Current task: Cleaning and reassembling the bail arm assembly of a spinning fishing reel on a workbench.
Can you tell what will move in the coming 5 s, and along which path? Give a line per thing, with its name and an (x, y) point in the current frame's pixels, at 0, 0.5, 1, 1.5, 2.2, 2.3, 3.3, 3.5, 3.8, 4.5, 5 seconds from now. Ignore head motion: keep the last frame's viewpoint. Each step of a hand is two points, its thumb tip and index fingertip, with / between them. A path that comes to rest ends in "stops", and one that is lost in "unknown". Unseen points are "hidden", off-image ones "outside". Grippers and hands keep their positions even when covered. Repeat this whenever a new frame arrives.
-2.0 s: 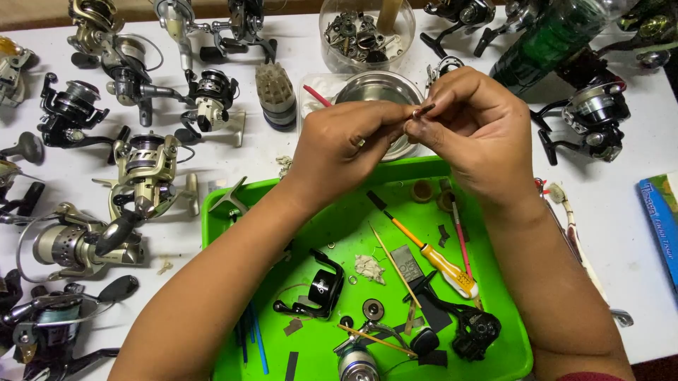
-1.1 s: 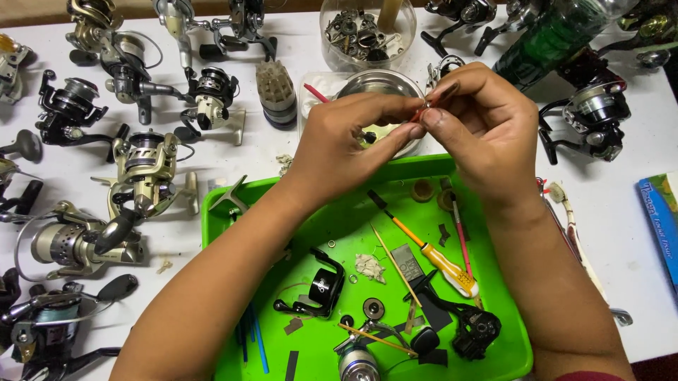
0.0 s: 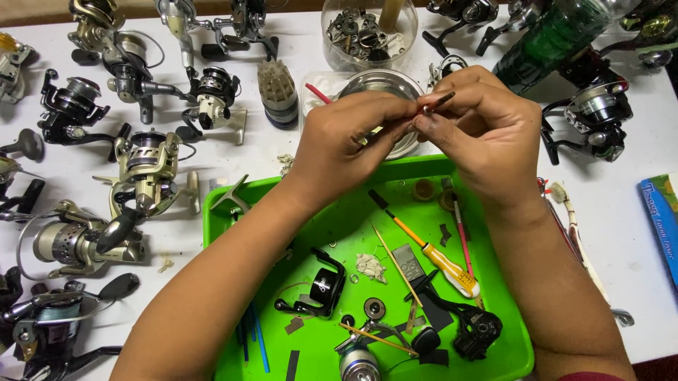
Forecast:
thin red-brown paintbrush: (415, 113) (414, 116) (419, 117) (418, 117) (420, 114) (418, 119) (350, 78) (331, 96) (342, 117) (338, 146) (340, 145)
tiny metal bearing: (427, 109) (426, 112) (430, 113) (428, 112) (432, 110) (431, 112) (325, 72) (315, 92) hidden hidden hidden
left hand: (412, 125)/(414, 113) (414, 124)/(418, 116) (416, 130)/(418, 118) (419, 127)/(418, 116) (417, 130)/(423, 114) (418, 128)/(418, 115) (332, 85)/(337, 63) (330, 101)/(327, 74) (338, 130)/(334, 110) (342, 156)/(329, 146) (340, 156)/(334, 144)
right hand: (417, 118)/(430, 107) (421, 120)/(426, 103) (416, 123)/(433, 109) (424, 120)/(429, 104) (426, 117)/(433, 102) (424, 118)/(433, 103) (359, 89)/(346, 73) (350, 101)/(326, 93) (355, 118)/(334, 118) (346, 142)/(326, 138) (355, 139)/(334, 134)

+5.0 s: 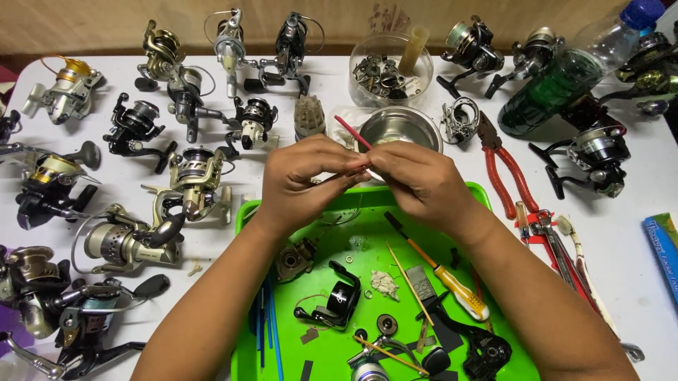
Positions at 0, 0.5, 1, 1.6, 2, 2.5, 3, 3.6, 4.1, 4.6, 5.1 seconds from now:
left hand: (367, 176)/(364, 165) (374, 179)/(370, 171) (374, 181)/(367, 177) (369, 176)/(365, 170) (370, 174)/(367, 167) (369, 170)/(371, 158) (374, 179)/(370, 150) (362, 167)/(370, 133) (373, 181)/(366, 130) (366, 170)/(368, 131) (380, 186)/(368, 115)
right hand: (380, 163)/(362, 158) (383, 164)/(361, 160) (375, 168)/(366, 167) (372, 160)/(367, 162) (370, 157)/(364, 158) (382, 158)/(368, 154) (374, 163)/(359, 164) (382, 160)/(371, 162) (377, 161)/(364, 162) (378, 162)/(364, 160) (362, 177)/(352, 174)

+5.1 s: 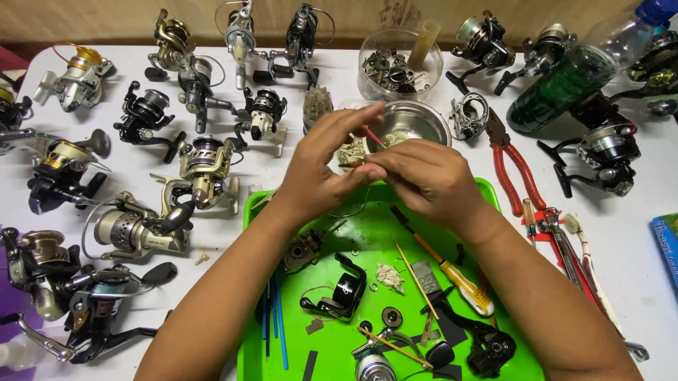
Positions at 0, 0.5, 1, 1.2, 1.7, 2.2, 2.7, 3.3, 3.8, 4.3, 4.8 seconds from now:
thin red-brown paintbrush: (369, 161) (370, 151) (361, 163) (378, 146) (374, 140) (368, 143) (367, 146) (371, 141) (367, 150) (370, 144) (376, 135)
tiny metal bearing: (365, 149) (358, 145) (349, 159) (362, 134) (363, 133) hidden hidden hidden (363, 147) stops
left hand: (391, 175)/(381, 104) (396, 198)/(373, 91) (399, 209)/(376, 97) (400, 205)/(377, 99) (396, 200)/(375, 100) (393, 193)/(368, 95) (396, 194)/(367, 92) (395, 195)/(369, 93) (394, 195)/(369, 93) (392, 198)/(370, 94) (395, 197)/(376, 93)
right hand: (372, 167)/(364, 163) (372, 159)/(370, 147) (363, 167)/(364, 164) (374, 152)/(374, 145) (376, 148)/(374, 141) (372, 154)/(372, 142) (376, 159)/(370, 148) (376, 153)/(373, 146) (385, 159)/(372, 155) (389, 160)/(371, 156) (393, 144)/(376, 145)

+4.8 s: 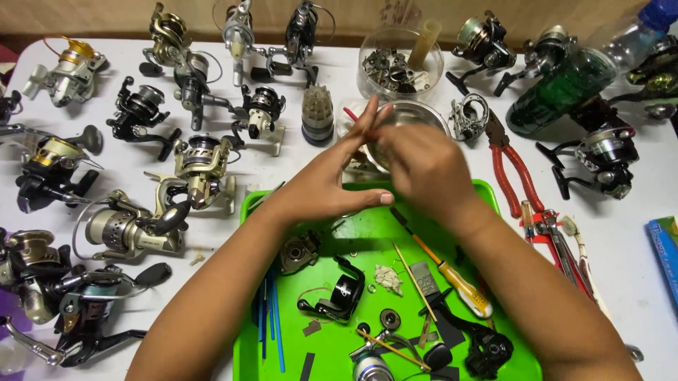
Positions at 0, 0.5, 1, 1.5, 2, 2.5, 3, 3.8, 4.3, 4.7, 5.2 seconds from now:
thin red-brown paintbrush: (376, 135) (365, 154) (359, 158) (388, 126) (378, 140) (374, 140) (373, 142) (374, 146) (373, 148) (374, 150) hidden
tiny metal bearing: (362, 151) (362, 153) (369, 135) (377, 117) (365, 137) (365, 143) hidden hidden hidden hidden hidden
left hand: (396, 199)/(378, 93) (389, 196)/(371, 95) (387, 198)/(374, 98) (387, 184)/(384, 106) (370, 147)/(367, 127) (368, 150)/(367, 133) (368, 150)/(370, 137) (367, 152)/(370, 144) (370, 153)/(372, 146) (374, 158)/(375, 150) (369, 157)/(373, 152)
right hand: (394, 144)/(376, 145) (371, 164)/(371, 165) (366, 172)/(358, 162) (388, 135)/(386, 130) (383, 144)/(382, 133) (386, 137)/(384, 133) (386, 135)/(383, 133) (387, 131)/(384, 136) (382, 139)/(380, 140) stops

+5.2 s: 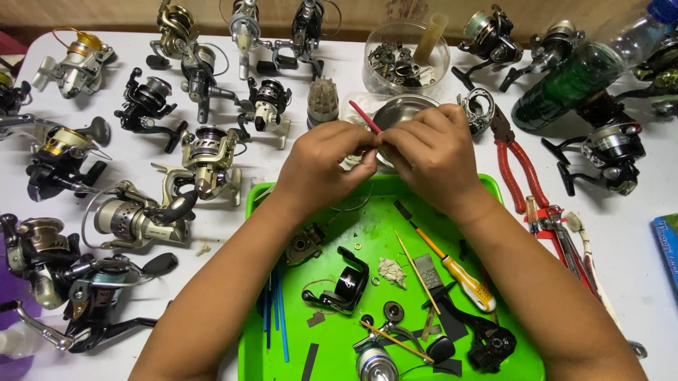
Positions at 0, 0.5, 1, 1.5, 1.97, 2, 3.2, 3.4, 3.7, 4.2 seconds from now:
left hand: (375, 148)/(378, 144) (373, 147)/(378, 143) (373, 149)/(379, 145) (375, 144)/(384, 132) (376, 147)/(378, 133) (377, 148)/(378, 134) (380, 147)/(378, 133) (382, 149)/(377, 134) (380, 147)/(385, 122) (383, 152)/(384, 140)

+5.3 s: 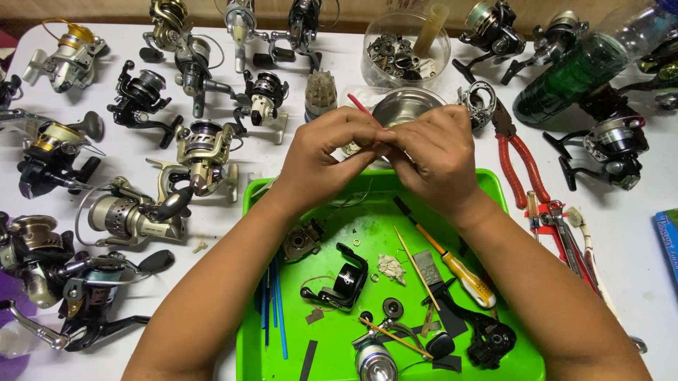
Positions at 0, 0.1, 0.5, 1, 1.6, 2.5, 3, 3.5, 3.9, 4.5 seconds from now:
thin red-brown paintbrush: (386, 146) (385, 145) (384, 142) (383, 139) (382, 134) (383, 136) (384, 137) (383, 135) (384, 139) (388, 130)
left hand: (382, 145)/(389, 135) (381, 146)/(385, 137) (383, 145)/(389, 143) (382, 143)/(386, 135) (378, 138)/(382, 128) (375, 138)/(384, 132) (377, 138)/(383, 133) (374, 134)/(380, 129) (380, 138)/(383, 132) (371, 127)/(372, 122)
right hand: (380, 136)/(383, 139) (378, 136)/(381, 138) (381, 134)/(378, 137) (379, 134)/(378, 134) (383, 129)/(382, 127) (382, 134)/(383, 132) (381, 134)/(387, 133) (382, 131)/(378, 131) (381, 135)/(385, 135) (396, 126)/(388, 123)

